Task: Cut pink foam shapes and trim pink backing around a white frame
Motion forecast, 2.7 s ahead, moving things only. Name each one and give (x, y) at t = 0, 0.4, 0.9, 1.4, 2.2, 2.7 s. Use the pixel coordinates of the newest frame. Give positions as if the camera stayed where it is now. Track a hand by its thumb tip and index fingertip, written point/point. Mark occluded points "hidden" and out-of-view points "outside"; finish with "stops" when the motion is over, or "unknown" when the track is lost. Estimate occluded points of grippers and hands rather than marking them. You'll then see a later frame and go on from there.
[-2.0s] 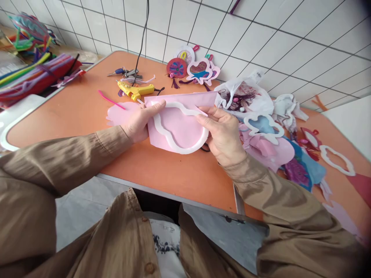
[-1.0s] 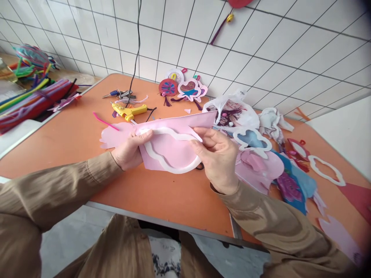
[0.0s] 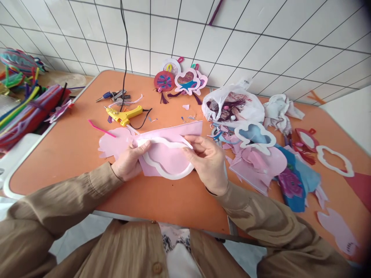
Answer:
white cloud frame with pink backing: (166, 157) (168, 156) (167, 154) (164, 149) (162, 146) (160, 147)
black-handled scissors: (197, 167) (197, 167) (197, 167) (194, 163) (194, 160) hidden
left hand: (154, 140)/(156, 138) (153, 140)/(156, 138) (152, 140)/(154, 136) (148, 134)/(150, 135) (143, 131)/(147, 129) (143, 129)/(145, 131)
right hand: (178, 149)/(182, 139) (178, 148)/(182, 138) (195, 138)/(185, 141) (198, 164)/(192, 164) (196, 159)/(189, 155) unknown

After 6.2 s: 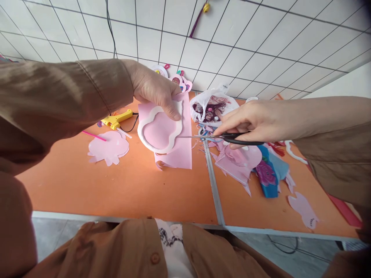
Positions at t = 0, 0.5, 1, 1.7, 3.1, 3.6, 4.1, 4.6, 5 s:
white cloud frame with pink backing: (161, 128) (155, 116) (162, 131) (164, 141) (165, 148) (163, 148) (164, 152) (164, 147) (163, 147)
black-handled scissors: hidden (236, 130) (199, 132) (188, 136) (193, 144) (191, 143) (189, 145) (195, 143) (196, 142)
large pink foam offcut: (177, 158) (184, 173) stops
left hand: (180, 121)/(180, 125) (171, 108)/(173, 109) (152, 107)/(156, 111) (155, 121)/(159, 123) (164, 129)/(169, 132) (163, 129)/(169, 132) (167, 134)/(166, 139) (163, 128)/(169, 131) (160, 127)/(163, 131)

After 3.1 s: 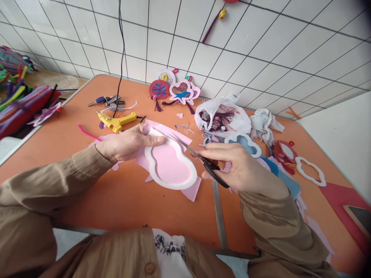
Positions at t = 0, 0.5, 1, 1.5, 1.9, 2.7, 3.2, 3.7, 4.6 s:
left hand: (170, 140)/(175, 143) (169, 141)/(175, 143) (173, 147)/(171, 150) (169, 139)/(175, 141) (166, 137)/(168, 141) (171, 145)/(175, 149) (169, 145)/(174, 147) (170, 144)/(175, 147) (175, 147)/(173, 152)
right hand: (197, 168)/(204, 172) (200, 163)/(195, 163) (197, 166)/(196, 170) (202, 172)/(195, 164) (203, 174)/(195, 161) (203, 168)/(194, 165) (206, 163)/(196, 163) (204, 168)/(196, 164) (199, 167)/(191, 163)

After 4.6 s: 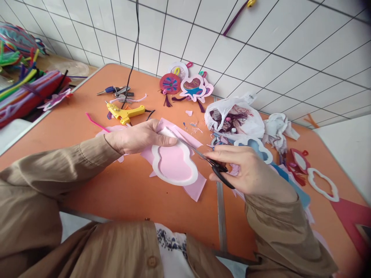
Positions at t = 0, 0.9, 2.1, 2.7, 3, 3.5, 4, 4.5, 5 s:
black-handled scissors: (206, 158) (203, 156) (199, 158) (198, 156) (198, 157) (202, 159) (198, 159) stops
left hand: (188, 144)/(182, 149) (186, 143)/(183, 149) (187, 148)/(181, 155) (186, 148)/(180, 155) (187, 148)/(177, 154) (187, 150)/(179, 157) (185, 151)/(180, 157) (186, 150)/(180, 159) (189, 150)/(193, 156)
right hand: (208, 167)/(199, 162) (206, 165)/(199, 164) (201, 166)/(198, 167) stops

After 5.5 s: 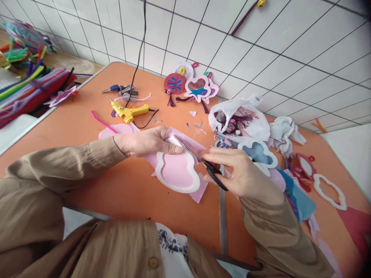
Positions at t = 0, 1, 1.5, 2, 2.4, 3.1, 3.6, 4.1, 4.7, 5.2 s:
white cloud frame with pink backing: (176, 167) (176, 160) (177, 155) (177, 156) (177, 157) (176, 158) stops
black-handled scissors: (202, 160) (207, 159) (210, 155) (210, 158) (208, 159) (205, 159) (204, 158) (203, 157) (207, 159) (201, 157)
left hand: (189, 152)/(186, 160) (189, 146)/(188, 152) (188, 139)/(195, 136) (187, 142)/(186, 148) (187, 142)/(190, 147) (189, 147)/(191, 151) (188, 145)/(192, 149) (189, 144)/(193, 146) (189, 145)/(186, 152) (192, 149)/(189, 156)
right hand: (205, 169)/(201, 169) (207, 172)/(208, 170) (210, 169)/(212, 168) (212, 170)/(206, 164) (207, 173)/(205, 166) (208, 168)/(206, 169) (210, 165)/(205, 168) (211, 163)/(204, 167) (210, 168)/(210, 170) (208, 166)/(209, 171)

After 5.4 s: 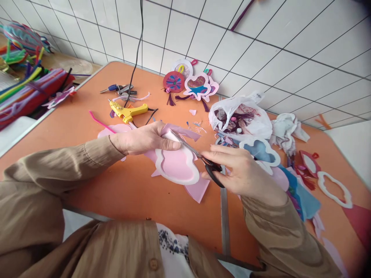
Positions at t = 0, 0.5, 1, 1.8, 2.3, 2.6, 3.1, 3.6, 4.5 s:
white cloud frame with pink backing: (176, 161) (175, 162) (176, 161) (175, 164) (176, 162) (176, 159) (176, 159) (178, 165) (181, 190)
black-handled scissors: (200, 157) (200, 156) (205, 158) (200, 157) (206, 156) (212, 160) (215, 148) (206, 161) hidden
left hand: (192, 148)/(196, 150) (192, 148)/(183, 156) (190, 149)/(183, 157) (189, 152)/(187, 158) (191, 149)/(183, 158) (188, 147)/(182, 154) (189, 145)/(185, 153) (184, 144)/(192, 140) (202, 186)/(203, 177)
right hand: (208, 163)/(208, 170) (207, 162)/(206, 171) (208, 168)/(211, 172) (208, 162)/(208, 171) (207, 165)/(208, 169) (214, 169)/(207, 166) (216, 159)/(211, 155) (214, 164)/(217, 168) (189, 165)/(195, 169)

